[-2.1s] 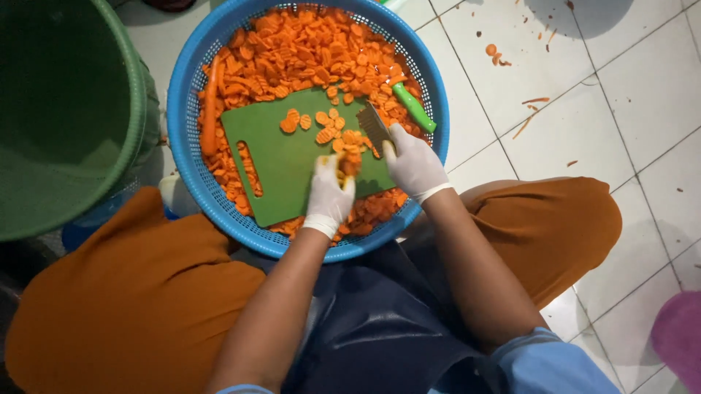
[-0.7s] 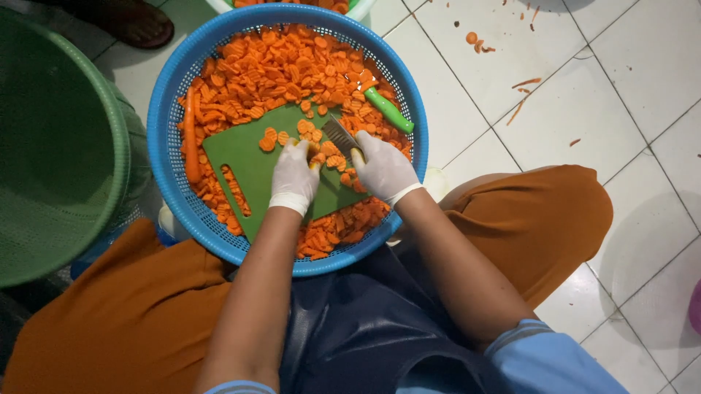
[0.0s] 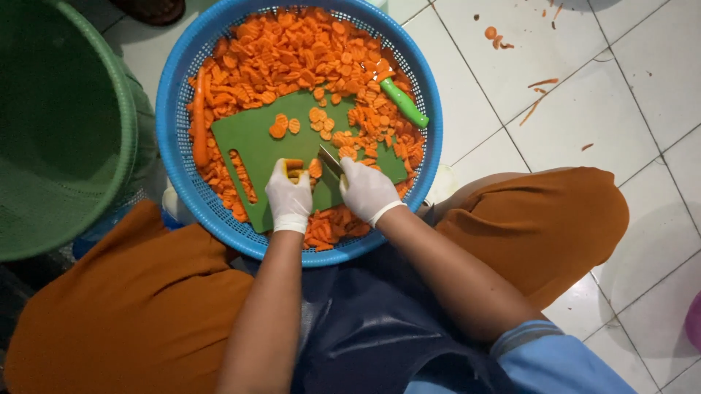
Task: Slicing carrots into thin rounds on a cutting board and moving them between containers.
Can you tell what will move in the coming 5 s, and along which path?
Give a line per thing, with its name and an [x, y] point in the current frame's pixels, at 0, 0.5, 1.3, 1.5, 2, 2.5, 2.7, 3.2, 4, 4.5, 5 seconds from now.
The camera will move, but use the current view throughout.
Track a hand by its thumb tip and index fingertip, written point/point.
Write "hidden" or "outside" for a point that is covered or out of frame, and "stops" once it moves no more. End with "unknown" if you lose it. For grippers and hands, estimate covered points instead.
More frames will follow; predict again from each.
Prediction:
crinkle-cut knife with black handle: [331, 161] [321, 165] [317, 164] [318, 166] [348, 122] [350, 123] [348, 121] [348, 122] [316, 158] [306, 158] [301, 166]
small stack of carrot slices: [310, 170] [309, 173] [309, 172] [308, 171] [331, 165] hidden hidden hidden hidden hidden hidden
small stack of carrot slices: [278, 126] [278, 126] [278, 126] [278, 126] [278, 126] [276, 135] [274, 134] [280, 133] [302, 165] [300, 167] [302, 171]
left hand: [307, 173]/[301, 166] [312, 172]/[306, 171] [315, 172]/[311, 173] [314, 173]/[311, 173] [325, 169]/[325, 166] [281, 145]/[270, 141] [276, 139]/[273, 134] [280, 133]/[275, 126] [308, 176]/[294, 164] stops
right hand: [342, 178]/[346, 173] [338, 179]/[339, 177] [336, 181]/[335, 174] [339, 182]/[335, 169] [358, 141]/[361, 135] [361, 140]/[364, 133] [361, 139]/[364, 133] [359, 140]/[364, 136] [331, 174]/[334, 169] [322, 173]/[325, 167] [325, 177]/[318, 163]

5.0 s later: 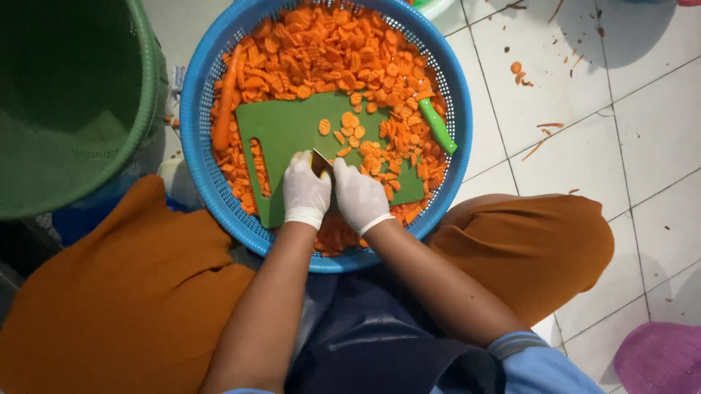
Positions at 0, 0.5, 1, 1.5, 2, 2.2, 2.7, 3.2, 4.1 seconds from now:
crinkle-cut knife with black handle: [322, 162] [397, 117] [495, 101] [497, 102] [378, 174] [359, 189] [340, 157] [361, 103] [325, 160]
small stack of carrot slices: [321, 167] [341, 166] hidden hidden hidden hidden hidden hidden hidden
small bunch of carrot slices: hidden hidden hidden hidden [290, 157] [296, 151] [305, 158] [319, 173] [319, 169]
left hand: [327, 172]/[316, 160] [341, 178]/[334, 165] [370, 160]/[370, 152] [380, 167]/[375, 148] [309, 162]/[303, 159] [310, 156]/[304, 149] [318, 160]/[312, 157] [330, 177]/[325, 171] [325, 175]/[313, 161]
right hand: [344, 179]/[340, 164] [399, 142]/[403, 127] [502, 128]/[501, 132] [506, 130]/[503, 127] [400, 188]/[397, 177] [380, 186]/[375, 179] [358, 163]/[359, 160] [370, 124]/[374, 121] [350, 178]/[345, 172]

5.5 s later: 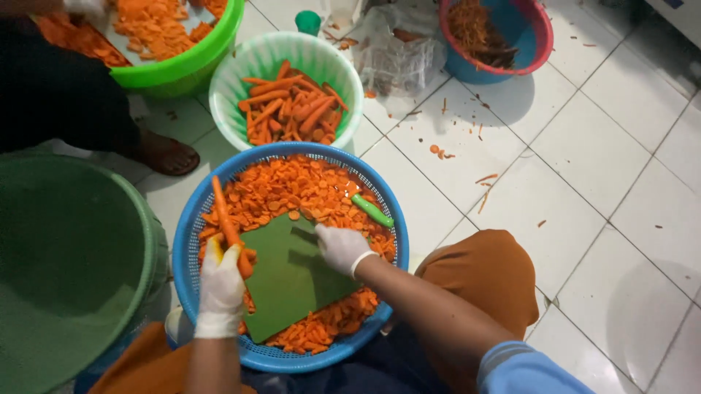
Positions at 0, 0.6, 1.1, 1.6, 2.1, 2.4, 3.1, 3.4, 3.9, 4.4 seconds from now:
crinkle-cut knife with black handle: [306, 234] [337, 227] [331, 170] [314, 165] [300, 180] [302, 181] [306, 199] [298, 209] [301, 205] [317, 224]
long peeled carrot: [229, 224] [258, 240] [255, 216] [263, 207] [271, 215] [274, 217] [289, 223] [286, 228] [296, 245] [305, 273]
left hand: [234, 249]/[233, 236] [239, 278]/[229, 271] [228, 267]/[222, 256] [244, 240]/[234, 226] [253, 235]/[242, 219] [259, 237]/[250, 217] [278, 247]/[282, 234] [290, 230]/[290, 225] [296, 256]/[295, 250] [303, 279]/[296, 274]
right hand: [320, 242]/[324, 240] [351, 249]/[342, 237] [340, 207]/[316, 163] [318, 190]/[305, 168] [318, 205]/[289, 166] [323, 205]/[293, 172] [320, 212]/[303, 195] [313, 222]/[299, 206] [313, 218]/[312, 211] [327, 239]/[329, 228]

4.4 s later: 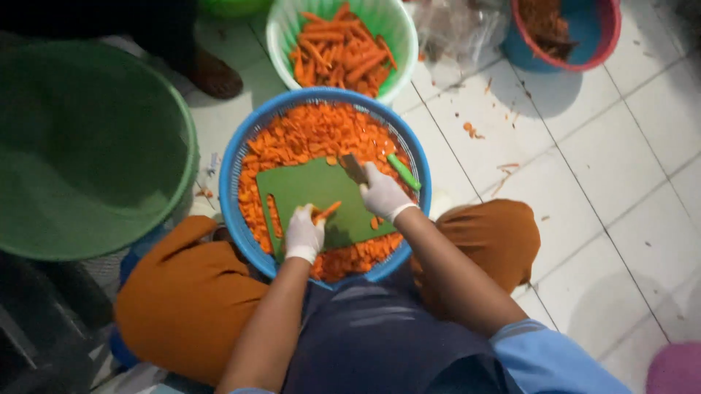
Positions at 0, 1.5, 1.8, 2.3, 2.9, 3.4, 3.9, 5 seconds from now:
crinkle-cut knife with black handle: [354, 169] [325, 197] [326, 200] [340, 182] [391, 175] [441, 163] [418, 168] [351, 242]
long peeled carrot: [325, 213] [283, 211] [292, 210] [318, 200] [391, 211] stops
short carrot end piece: hidden hidden hidden hidden [317, 187] [295, 182] [292, 184] [344, 197]
left hand: [324, 217]/[318, 212] [323, 214]/[320, 205] [326, 215]/[321, 210] [326, 214]/[316, 201] [328, 205]/[321, 189] [302, 191]/[301, 186] [300, 188]/[289, 176] [358, 207]/[359, 193]
right hand: [360, 184]/[363, 175] [345, 206]/[334, 194] [347, 206]/[334, 199] [351, 194]/[348, 193] [410, 186]/[397, 173] [452, 180]/[450, 177] [433, 182]/[429, 176] [369, 244]/[366, 244]

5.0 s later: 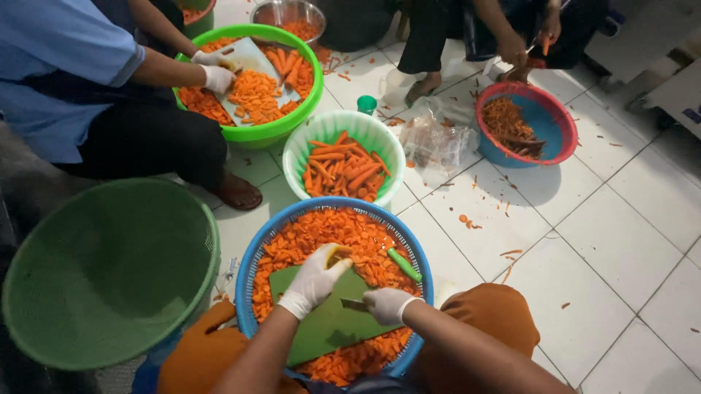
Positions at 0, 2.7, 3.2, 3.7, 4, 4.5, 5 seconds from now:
crinkle-cut knife with black handle: [355, 304] [355, 286] hidden hidden hidden hidden hidden
left hand: [350, 264]/[351, 253] [329, 259]/[317, 241] [328, 265]/[332, 250] [330, 259]/[331, 241] [325, 261]/[326, 245] [322, 265]/[323, 249] [325, 267]/[328, 250]
right hand: [371, 303]/[369, 305] [337, 236]/[314, 225] [340, 250]/[322, 228] [342, 242]/[321, 223] [340, 250]/[321, 227] [340, 252]/[322, 228] [337, 249]/[326, 215]

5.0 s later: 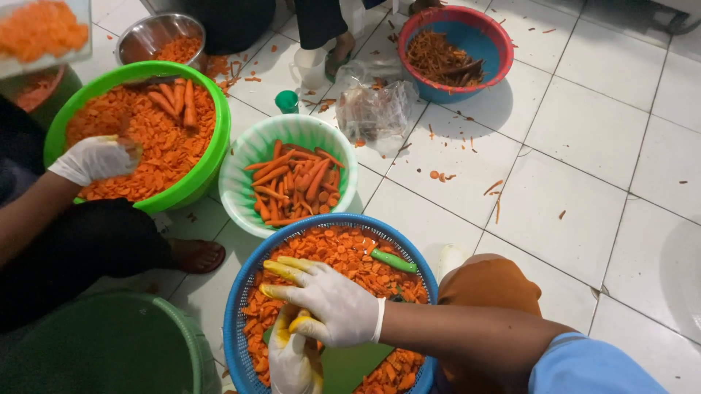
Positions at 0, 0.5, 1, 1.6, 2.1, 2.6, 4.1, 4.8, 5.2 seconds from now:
left hand: [304, 322]/[301, 299] [292, 325]/[300, 302] [285, 327]/[294, 305] [283, 326]/[291, 305] [297, 324]/[291, 299] [293, 323]/[289, 304] outside outside outside
right hand: [291, 331]/[268, 288] [288, 335]/[261, 284] [287, 337]/[259, 286] [288, 335]/[261, 283] [300, 331]/[262, 304] [299, 332]/[264, 304] outside outside outside

